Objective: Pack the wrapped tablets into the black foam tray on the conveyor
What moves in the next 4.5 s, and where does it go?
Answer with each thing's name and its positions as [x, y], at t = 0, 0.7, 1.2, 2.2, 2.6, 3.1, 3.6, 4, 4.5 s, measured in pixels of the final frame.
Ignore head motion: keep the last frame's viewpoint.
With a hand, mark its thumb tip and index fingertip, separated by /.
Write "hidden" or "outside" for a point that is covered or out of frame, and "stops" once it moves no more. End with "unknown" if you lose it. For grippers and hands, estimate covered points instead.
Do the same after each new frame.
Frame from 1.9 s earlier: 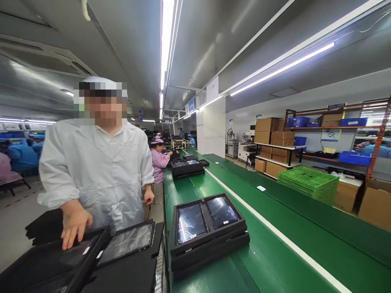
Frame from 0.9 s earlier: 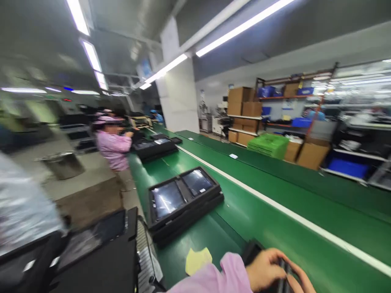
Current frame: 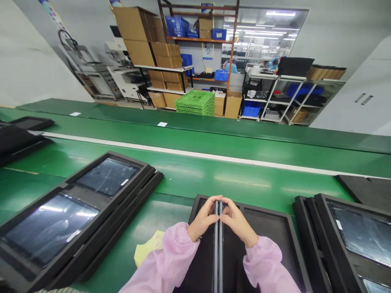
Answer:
film-wrapped gray tablet: [216, 244] [216, 254] [216, 255] [235, 237] [238, 236] [240, 241] [241, 246] [241, 249] [240, 250]
film-wrapped gray tablet: [221, 244] [220, 254] [221, 255] [246, 231] [249, 229] [251, 236] [252, 243] [253, 245] [249, 244]
left hand: [219, 217]/[220, 199] [219, 220]/[218, 195] [208, 257]/[209, 232] [217, 195]/[223, 200] [219, 197]/[225, 198] [220, 202]/[227, 204] [222, 204]/[229, 206] [221, 206]/[228, 207] [220, 209]/[228, 211]
right hand: [221, 217]/[219, 200] [221, 220]/[220, 197] [228, 259]/[228, 234] [245, 219]/[237, 222] [255, 233]/[246, 229] [250, 242]/[246, 251] [256, 249]/[243, 247] [256, 264]/[243, 248] [249, 267]/[244, 265]

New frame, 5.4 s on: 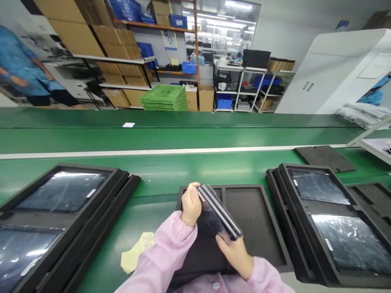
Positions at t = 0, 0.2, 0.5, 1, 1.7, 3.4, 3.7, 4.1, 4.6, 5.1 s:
film-wrapped gray tablet: [215, 217] [217, 227] [219, 246] [220, 256] [224, 246] [215, 263] [217, 265] [219, 266] [220, 254] [215, 260]
film-wrapped gray tablet: [224, 210] [229, 211] [234, 231] [238, 251] [260, 243] [223, 279] [224, 280] [227, 281] [235, 262] [234, 281]
left hand: [192, 187]/[200, 186] [191, 186]/[199, 188] [186, 197]/[196, 196] [182, 209]/[192, 201] [200, 199]/[198, 192] unknown
right hand: [219, 235]/[217, 238] [224, 244]/[219, 246] [230, 267]/[227, 271] [239, 280]/[235, 286] [247, 242]/[248, 250] [223, 217]/[230, 227] [224, 219]/[231, 228] [227, 220]/[232, 230] [232, 224]/[235, 227] [240, 230]/[230, 229]

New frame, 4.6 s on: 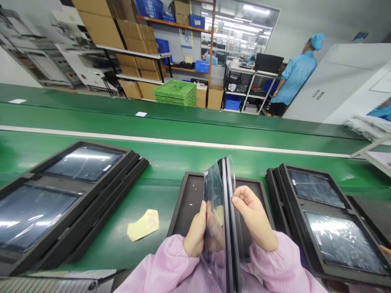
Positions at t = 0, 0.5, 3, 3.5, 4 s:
film-wrapped gray tablet: [219, 224] [214, 227] [195, 204] [211, 205] [218, 196]
film-wrapped gray tablet: [233, 224] [230, 236] [252, 203] stops
left hand: [207, 200]/[219, 206] [209, 202]/[218, 214] [182, 228]/[183, 212] [202, 226]/[204, 216] [201, 233]/[203, 222]
right hand: [232, 196]/[235, 199] [238, 204]/[230, 201] [232, 203]/[228, 202] [218, 206]/[227, 218] [204, 231]/[219, 237]

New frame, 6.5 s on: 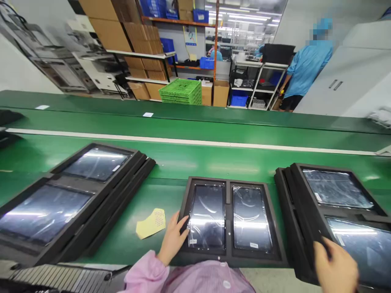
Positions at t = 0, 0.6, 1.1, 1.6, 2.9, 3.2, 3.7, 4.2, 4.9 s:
clear plastic film: [206, 216] [208, 217] [195, 262] [207, 217] [208, 212] [208, 212] [208, 212] [208, 212] [207, 219]
clear plastic film: [250, 217] [250, 217] [250, 217] [250, 217] [249, 218] [246, 252] [246, 217] stops
left hand: [185, 229]/[187, 218] [188, 219]/[185, 204] [186, 224]/[188, 231] [193, 205]/[183, 188] [235, 222]/[231, 207] [235, 229]/[237, 232] [228, 219]/[234, 201] [231, 239]/[242, 242] [195, 235]/[205, 229]
right hand: [315, 244]/[314, 239] [221, 186]/[220, 187] [222, 230]/[212, 229] [223, 226]/[214, 224] [259, 197]/[257, 199] [283, 240]/[276, 239] [262, 224]/[257, 213] [262, 210]/[266, 209] [257, 207]/[254, 203]

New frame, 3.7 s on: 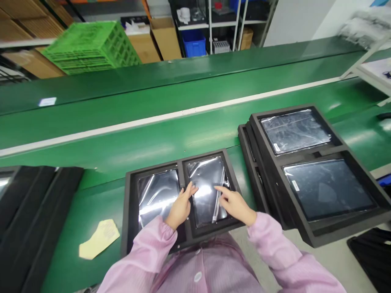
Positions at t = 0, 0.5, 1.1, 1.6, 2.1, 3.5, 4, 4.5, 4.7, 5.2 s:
film-wrapped gray tablet: [158, 202] [158, 202] [160, 211] [148, 199] [134, 186] [117, 230] [112, 237] [118, 236] [142, 212] [159, 214]
film-wrapped gray tablet: [209, 191] [211, 191] [188, 207] [159, 214] [131, 221] [93, 249] [93, 253] [109, 249] [137, 222] [144, 219]
clear plastic film: [158, 202] [158, 202] [159, 212] hidden hidden hidden hidden hidden hidden hidden
clear plastic film: [208, 191] [211, 191] [188, 208] [157, 216] [126, 224] hidden hidden hidden hidden hidden
left hand: [187, 201]/[190, 181] [190, 221]/[204, 219] [143, 237]/[157, 224] [75, 232]/[79, 222] [103, 224]/[106, 207] [41, 292]/[90, 241] [53, 291]/[92, 242] [81, 270]/[101, 232] [112, 222]/[121, 213] [135, 177]/[141, 166]
right hand: [221, 195]/[215, 186] [222, 179]/[227, 176] [194, 190]/[199, 183] unknown

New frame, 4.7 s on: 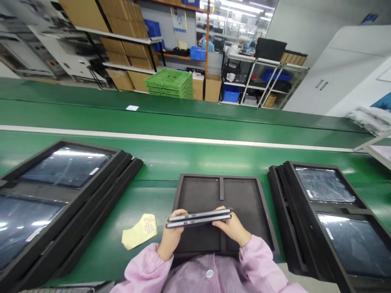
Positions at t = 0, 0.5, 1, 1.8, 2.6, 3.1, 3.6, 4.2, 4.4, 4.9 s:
film-wrapped gray tablet: [199, 215] [208, 220] [206, 217] [205, 218] [205, 218] [205, 220] [208, 214] [217, 195] [220, 189] [222, 176]
film-wrapped gray tablet: [199, 221] [204, 221] [202, 218] [201, 219] [201, 219] [201, 221] [204, 215] [212, 197] [215, 192] [214, 185]
left hand: [185, 214]/[183, 210] [203, 184]/[203, 176] [203, 182]/[205, 175] [202, 183]/[204, 175] [203, 188]/[204, 174] [204, 190]/[204, 173] [199, 209]/[199, 194] [201, 162]/[211, 168] [201, 158]/[210, 168] [199, 159]/[206, 166]
right hand: [212, 222]/[214, 215] [205, 201]/[205, 196] [206, 181]/[204, 175] [205, 181]/[204, 175] [205, 189]/[204, 174] [205, 191]/[205, 173] [212, 206]/[213, 194] [213, 166]/[215, 159] [210, 166]/[210, 163] [228, 175]/[222, 178]

